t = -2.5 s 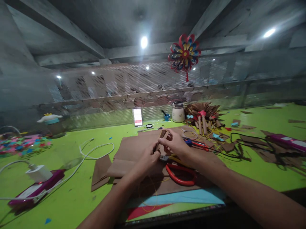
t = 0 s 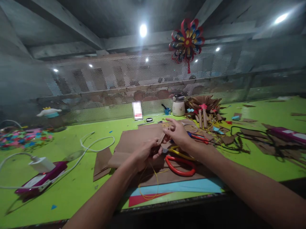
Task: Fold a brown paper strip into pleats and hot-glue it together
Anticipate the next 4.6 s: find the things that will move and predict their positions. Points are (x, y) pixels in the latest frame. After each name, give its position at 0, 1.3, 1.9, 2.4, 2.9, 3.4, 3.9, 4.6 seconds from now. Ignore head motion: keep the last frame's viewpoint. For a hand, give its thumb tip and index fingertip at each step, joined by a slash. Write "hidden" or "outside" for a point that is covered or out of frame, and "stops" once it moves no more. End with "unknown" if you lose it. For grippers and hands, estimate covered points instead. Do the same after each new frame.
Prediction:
pleated brown paper strip: (161, 139) (161, 146) (145, 132) (144, 132) (147, 133) (142, 130) (144, 132) (147, 136)
blue hot glue gun: (189, 134) (189, 134) (189, 134) (189, 134) (189, 134) (172, 136) (175, 135) (178, 121)
yellow string: (149, 180) (152, 180) (149, 175) (149, 173) (151, 169) (150, 169) (153, 170) (153, 172)
left hand: (160, 143)/(165, 143) (161, 141)/(167, 143) (146, 131)/(152, 132) (145, 130)/(153, 131) (148, 132)/(155, 133) (142, 129)/(147, 130) (143, 130)/(148, 132) (147, 133)/(151, 136)
right hand: (163, 131)/(164, 119) (158, 136)/(164, 142) (150, 154)/(153, 160) (150, 166)/(153, 171) (160, 159)/(157, 161) (178, 141)/(175, 140) (185, 140)/(180, 136) (179, 126)/(179, 131)

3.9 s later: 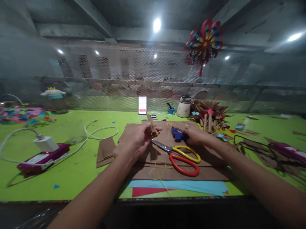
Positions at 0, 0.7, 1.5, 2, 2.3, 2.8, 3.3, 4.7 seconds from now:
pleated brown paper strip: (152, 126) (155, 131) (158, 138) (158, 139) (159, 139) stops
blue hot glue gun: (179, 134) (187, 121) (182, 129) (182, 130) (182, 131) (183, 129) (183, 130) (184, 131)
left hand: (152, 124)/(157, 126) (155, 128)/(158, 130) (160, 131)/(161, 135) (160, 132)/(161, 135) (160, 133)/(162, 136) (161, 132)/(163, 136) (161, 134)/(163, 137) (162, 135)/(164, 137)
right hand: (188, 140)/(184, 136) (188, 125)/(186, 130) (185, 136)/(186, 143) (184, 136)/(187, 142) (184, 137)/(186, 143) (184, 135)/(186, 139) (185, 137)/(182, 137) (186, 138)/(183, 137)

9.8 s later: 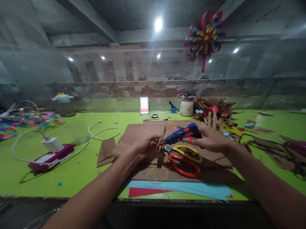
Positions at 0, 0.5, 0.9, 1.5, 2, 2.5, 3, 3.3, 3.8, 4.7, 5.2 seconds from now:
pleated brown paper strip: (162, 140) (161, 140) (161, 140) (160, 139) (161, 139) (161, 139) (161, 140) (161, 140) (161, 140) (159, 130) (158, 127)
blue hot glue gun: (183, 132) (184, 131) (182, 131) (181, 133) (181, 133) (181, 132) (184, 132) (181, 133) (182, 132) (193, 124) (191, 132)
left hand: (162, 137)/(164, 139) (162, 137)/(164, 139) (162, 136)/(163, 138) (161, 135)/(164, 137) (162, 136)/(165, 138) (162, 136)/(164, 138) (162, 137)/(164, 140) (162, 137)/(164, 140) (162, 136)/(163, 139) (161, 132)/(162, 134) (162, 132)/(164, 132)
right hand: (185, 141)/(184, 139) (185, 139)/(184, 137) (184, 139)/(182, 136) (184, 140)/(182, 138) (184, 141)/(183, 137) (184, 140)/(183, 138) (186, 140)/(185, 141) (184, 141)/(182, 139) (185, 139)/(186, 140) (191, 130)/(191, 126) (161, 138)/(162, 139)

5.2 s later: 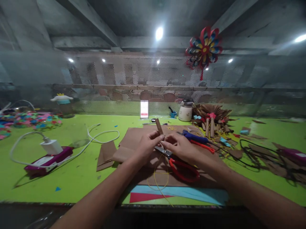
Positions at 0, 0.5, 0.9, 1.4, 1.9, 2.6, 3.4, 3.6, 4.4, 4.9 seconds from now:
pleated brown paper strip: (160, 131) (158, 134) (158, 135) (160, 133) (157, 137) (158, 140) (163, 145) (163, 146) stops
yellow string: (159, 174) (159, 175) (159, 175) (159, 175) (158, 176) (158, 173) (159, 180) stops
left hand: (164, 137)/(166, 136) (163, 136)/(163, 137) (162, 136)/(162, 138) (164, 137)/(165, 139) (159, 133)/(158, 137) (158, 132)/(166, 138) (164, 137)/(171, 142) (166, 139)/(172, 144) (167, 142)/(169, 150) (166, 139)/(169, 143)
right hand: (163, 143)/(163, 143) (163, 143)/(164, 150) (163, 147)/(161, 152) (163, 143)/(164, 150) (162, 149)/(159, 150) (189, 125)/(188, 125) (174, 135)/(171, 134) (174, 135)/(169, 134) (174, 147)/(167, 133) (173, 137)/(172, 137)

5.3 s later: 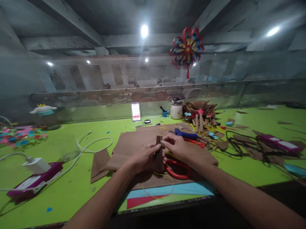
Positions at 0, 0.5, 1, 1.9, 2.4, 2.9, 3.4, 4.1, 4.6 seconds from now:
pleated brown paper strip: (159, 153) (157, 152) (150, 143) (139, 138) (140, 144) (143, 146) (149, 139) (144, 145) (146, 147)
yellow string: (158, 184) (157, 183) (155, 178) (151, 174) (146, 164) (149, 165) (154, 174) (153, 173) (152, 168)
left hand: (161, 146)/(164, 147) (160, 145)/(163, 148) (150, 136)/(153, 135) (142, 130)/(141, 132) (144, 135)/(142, 137) (148, 139)/(147, 139) (157, 137)/(152, 137) (152, 138)/(149, 139) (155, 142)/(154, 145)
right hand: (162, 142)/(162, 144) (161, 143)/(160, 144) (164, 143)/(160, 140) (165, 132)/(168, 137) unknown

